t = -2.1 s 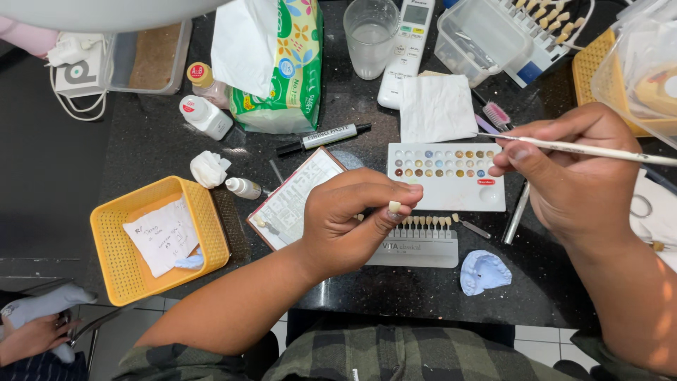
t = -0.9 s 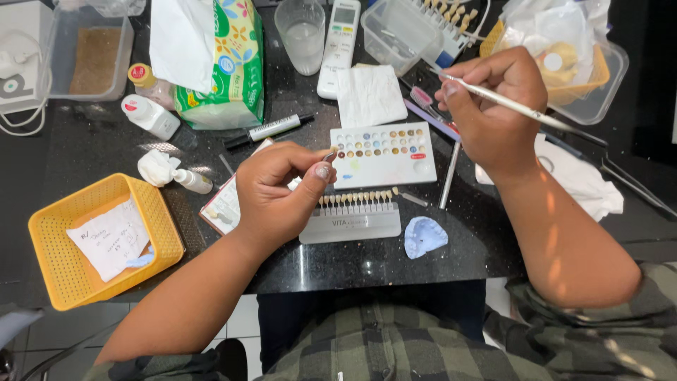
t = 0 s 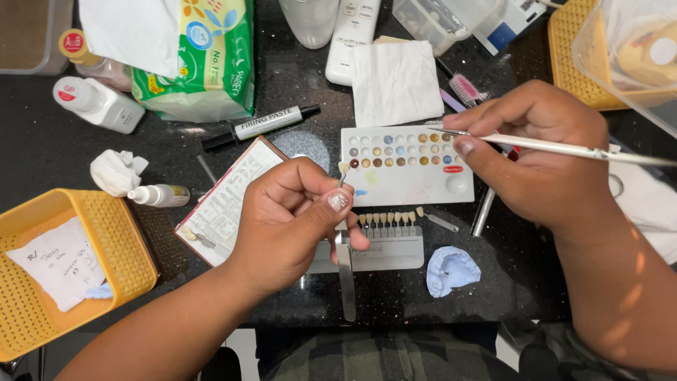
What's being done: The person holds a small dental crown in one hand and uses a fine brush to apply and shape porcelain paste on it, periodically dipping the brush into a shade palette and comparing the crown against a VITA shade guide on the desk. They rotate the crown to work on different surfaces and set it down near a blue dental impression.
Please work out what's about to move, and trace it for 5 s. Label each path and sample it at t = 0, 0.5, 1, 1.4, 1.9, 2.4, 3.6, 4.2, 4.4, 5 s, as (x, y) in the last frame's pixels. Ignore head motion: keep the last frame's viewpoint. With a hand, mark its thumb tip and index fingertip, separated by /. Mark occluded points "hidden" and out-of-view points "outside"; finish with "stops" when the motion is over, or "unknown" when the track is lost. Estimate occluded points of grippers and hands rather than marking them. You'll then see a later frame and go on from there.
fine white-handled brush: (555, 147) (503, 136) (501, 120) (491, 126) (486, 130) (484, 130) (479, 132) (479, 126) stops
small dental crown on metal tweezers: (344, 169) (331, 183) (331, 187) stops
left hand: (340, 194)/(341, 202) (327, 207)/(341, 212) stops
right hand: (461, 140)/(477, 135) (421, 150)/(433, 147) (415, 147)/(426, 143) (411, 156)/(421, 150) (404, 160)/(416, 154) (405, 159)/(415, 152) (402, 160)/(412, 154) (405, 159)/(416, 153) (403, 161)/(412, 154) (401, 163)/(410, 155)

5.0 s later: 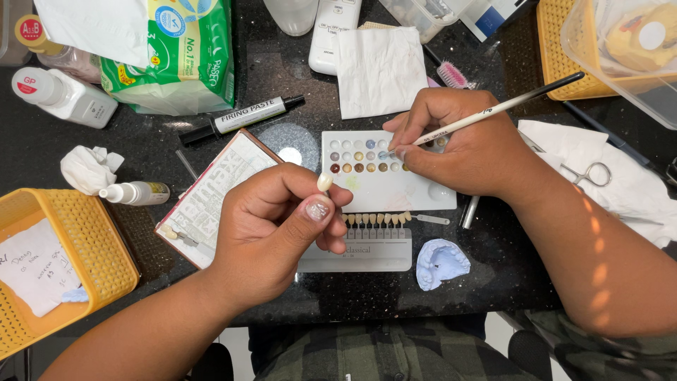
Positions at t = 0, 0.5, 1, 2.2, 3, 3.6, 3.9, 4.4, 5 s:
fine white-handled brush: (481, 114) (487, 108) (550, 211) (572, 308) (549, 337) (548, 340) stops
small dental crown on metal tweezers: (324, 182) (327, 178) (358, 214) (387, 259) (393, 271) stops
left hand: (320, 204)/(330, 208) (323, 202)/(336, 204) (355, 234)/(364, 229) (347, 237)/(380, 245) (362, 251)/(385, 263) stops
right hand: (401, 154)/(410, 146) (405, 147)/(423, 140) (465, 212)/(484, 203) (453, 288)/(473, 276) (446, 309)/(460, 301) (442, 308)/(451, 301) (443, 315)/(450, 306) stops

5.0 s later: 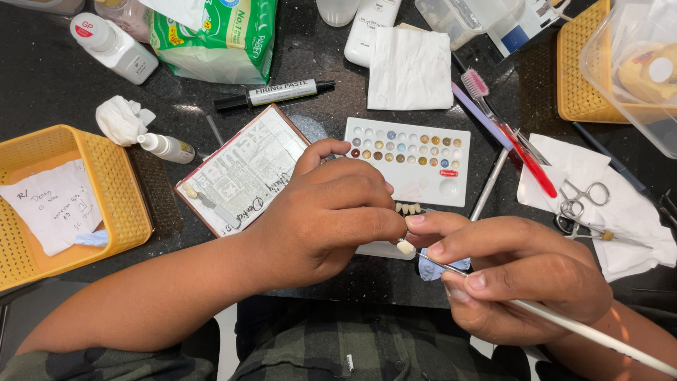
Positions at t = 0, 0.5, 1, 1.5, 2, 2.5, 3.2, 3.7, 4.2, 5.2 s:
fine white-handled brush: (552, 315) (588, 180) (503, 151) (489, 158) (486, 160) (516, 163) (536, 297) (529, 311) stops
small dental crown on metal tweezers: (405, 247) (396, 229) (390, 222) (391, 220) (391, 220) (390, 216) (400, 228) stops
left hand: (378, 228)/(400, 236) (361, 209)/(390, 215) (356, 206)/(383, 214) (355, 207)/(384, 211) (357, 206)/(383, 212) (358, 207)/(383, 209) (358, 226)/(393, 219) stops
right hand: (447, 290)/(465, 273) (488, 153)/(502, 151) (422, 156)/(428, 153) (421, 160)/(420, 155) (416, 163)/(417, 159) (424, 155)/(430, 150) (443, 265)/(463, 254) (436, 283)/(451, 265) (432, 277)/(449, 265) (434, 268)/(454, 262)

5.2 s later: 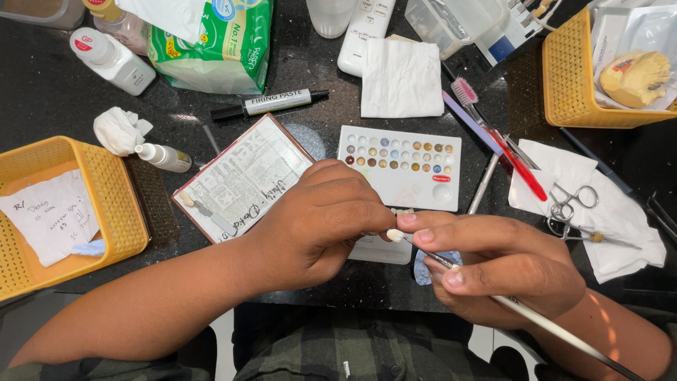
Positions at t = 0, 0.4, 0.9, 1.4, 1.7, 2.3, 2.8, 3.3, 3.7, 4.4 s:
fine white-handled brush: (524, 310) (536, 290) (547, 243) (579, 131) (514, 165) (454, 179) (449, 181) (449, 189) (454, 192) (446, 192)
small dental crown on metal tweezers: (395, 235) (394, 238) (389, 237) (334, 157) (320, 139) (340, 147) (346, 151) stops
left hand: (354, 231)/(388, 224) (357, 231)/(389, 226) (364, 231)/(387, 228) (322, 185)/(338, 182) (309, 172)/(325, 169) (326, 178)/(343, 176) (331, 180)/(349, 182) stops
right hand: (431, 271)/(449, 265) (450, 271)/(472, 257) (467, 247)/(479, 235) (490, 113)/(499, 114) (436, 154)/(442, 148) (406, 168)/(405, 157) (406, 173)/(403, 158) (406, 177)/(405, 166) (410, 181)/(407, 168) (409, 180)/(400, 171)

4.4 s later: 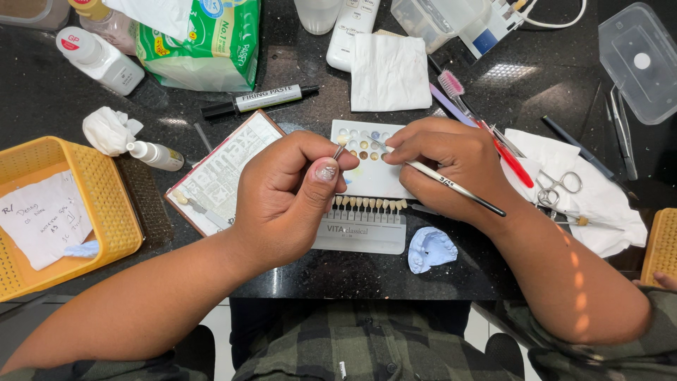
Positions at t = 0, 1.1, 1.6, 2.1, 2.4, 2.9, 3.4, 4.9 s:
fine white-handled brush: (439, 178) (452, 121) (451, 125) (445, 131) (447, 132) (453, 128) (452, 133) (451, 141)
right hand: (403, 168)/(393, 159) (424, 103)/(440, 109) (423, 110)/(437, 109) (424, 118)/(429, 115) (425, 120)/(430, 116) (421, 111)/(433, 110) (423, 116)/(436, 114) (428, 131)/(433, 124)

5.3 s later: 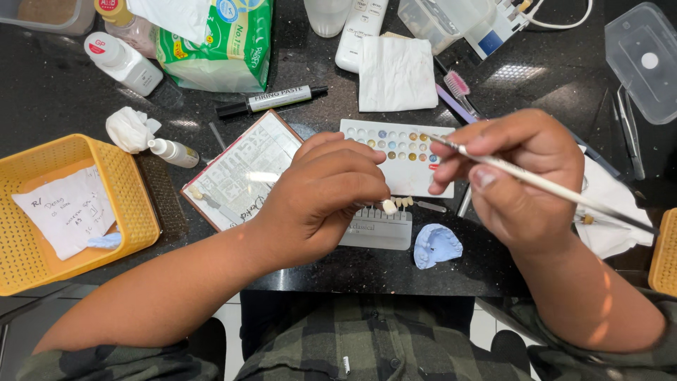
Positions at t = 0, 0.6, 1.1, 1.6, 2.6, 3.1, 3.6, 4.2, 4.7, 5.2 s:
fine white-handled brush: (534, 180) (529, 231) (531, 253) (527, 262) stops
small dental crown on metal tweezers: (389, 207) (397, 223) (396, 229) (396, 230) (395, 227) stops
left hand: (362, 200)/(381, 196) (377, 206)/(393, 206) (377, 213)/(394, 209) (377, 214)/(394, 210) (379, 212)/(390, 209) stops
right hand: (476, 167)/(479, 147) (455, 227)/(453, 211) (446, 243)/(454, 224) (440, 250)/(449, 232) (439, 251)/(447, 230) (440, 246)/(451, 231) (439, 244)/(445, 231) stops

